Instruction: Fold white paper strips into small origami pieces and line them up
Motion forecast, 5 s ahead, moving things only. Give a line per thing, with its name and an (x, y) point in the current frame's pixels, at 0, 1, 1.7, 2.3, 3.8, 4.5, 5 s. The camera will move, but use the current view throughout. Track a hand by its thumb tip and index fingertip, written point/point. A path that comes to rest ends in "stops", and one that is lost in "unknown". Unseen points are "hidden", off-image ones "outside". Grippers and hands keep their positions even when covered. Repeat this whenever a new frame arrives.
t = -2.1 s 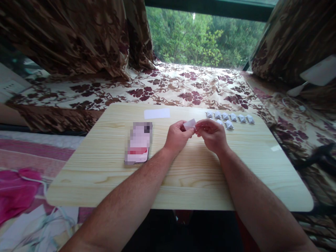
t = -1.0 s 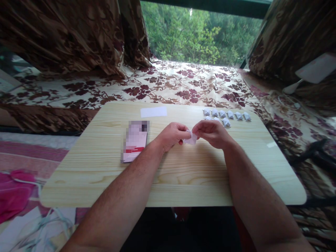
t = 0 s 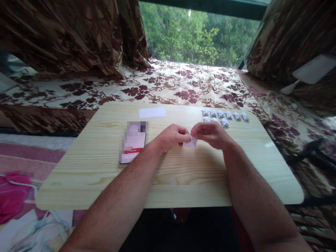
left hand: (189, 141)/(189, 142) (189, 142)/(191, 143) (189, 140)/(190, 141) (190, 140)/(190, 142) (193, 138)/(191, 140) (195, 134)/(191, 138) (195, 135)/(191, 139)
right hand: (194, 136)/(193, 136) (192, 139)/(193, 138) (192, 136)/(191, 136) (192, 136)/(191, 136) (193, 133)/(193, 129) (193, 133)/(192, 127) (193, 133)/(195, 126)

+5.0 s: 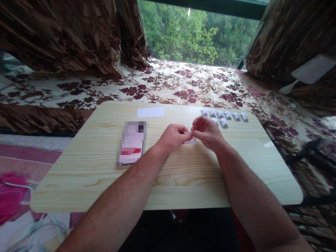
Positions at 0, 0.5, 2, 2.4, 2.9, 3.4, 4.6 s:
folded white paper piece: (191, 138) (190, 130) (185, 124) stops
left hand: (194, 135)/(190, 139) (192, 129)/(187, 132) (191, 129)/(187, 133) (189, 130)/(187, 133) (189, 128)/(187, 132) (188, 129)/(186, 132) (187, 127)/(186, 129)
right hand: (192, 133)/(195, 126) (194, 125)/(195, 122) (190, 129)/(192, 127) (190, 129)/(191, 129) (190, 130)/(189, 130) (191, 130)/(188, 132) (192, 123)/(192, 124)

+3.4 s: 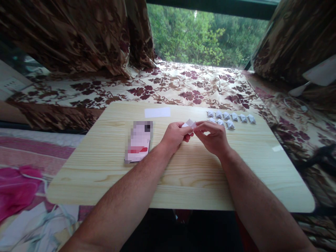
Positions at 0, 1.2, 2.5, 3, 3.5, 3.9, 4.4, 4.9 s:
right hand: (197, 131)/(195, 133) (198, 124)/(199, 125) (197, 127)/(197, 131) stops

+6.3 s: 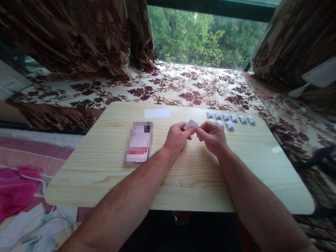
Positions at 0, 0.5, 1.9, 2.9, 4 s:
left hand: (197, 127)/(195, 130) (197, 127)/(194, 132) (198, 128)/(193, 132) (193, 124)/(186, 123) (195, 129)/(192, 125)
right hand: (196, 130)/(200, 134) (198, 130)/(202, 134) (198, 128)/(202, 134) (195, 130)/(198, 127) (195, 132)/(195, 126)

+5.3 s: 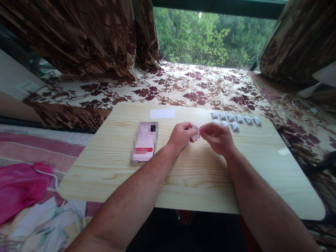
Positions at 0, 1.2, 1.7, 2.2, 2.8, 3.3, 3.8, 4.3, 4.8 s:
folded white paper piece: (195, 134) (200, 145) (199, 146) (199, 147) (200, 146) (200, 145) (202, 140) stops
left hand: (198, 131)/(197, 133) (198, 143)/(200, 144) (198, 144)/(200, 145) (198, 144)/(198, 145) (198, 143)/(198, 144) (202, 142)/(200, 143) (204, 137)/(200, 139) (203, 138)/(200, 139) (204, 140)/(201, 140)
right hand: (200, 133)/(200, 132) (203, 142)/(202, 141) (202, 143)/(202, 141) (201, 141)/(201, 142) (201, 140)/(201, 140) (201, 139)/(203, 138) (201, 135)/(203, 137) stops

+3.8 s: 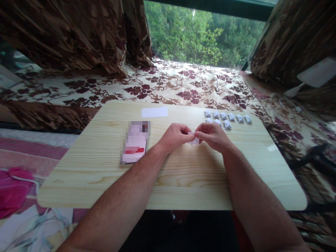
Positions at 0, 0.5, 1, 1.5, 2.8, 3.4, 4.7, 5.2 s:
folded white paper piece: (194, 139) (195, 139) (194, 138) (194, 136) (192, 137) (191, 137) (189, 127) (190, 130)
left hand: (196, 136)/(193, 138) (195, 137)/(192, 138) (196, 139)/(193, 139) (193, 137)/(191, 138) (194, 138)/(191, 137) (194, 138)/(190, 137) (194, 128)/(188, 129) (195, 129)/(191, 132)
right hand: (194, 134)/(195, 136) (194, 134)/(195, 136) (195, 134)/(196, 136) (196, 132)/(195, 134) (193, 134)/(193, 136) (194, 134)/(194, 136) (194, 129)/(195, 123) (193, 130)/(196, 129)

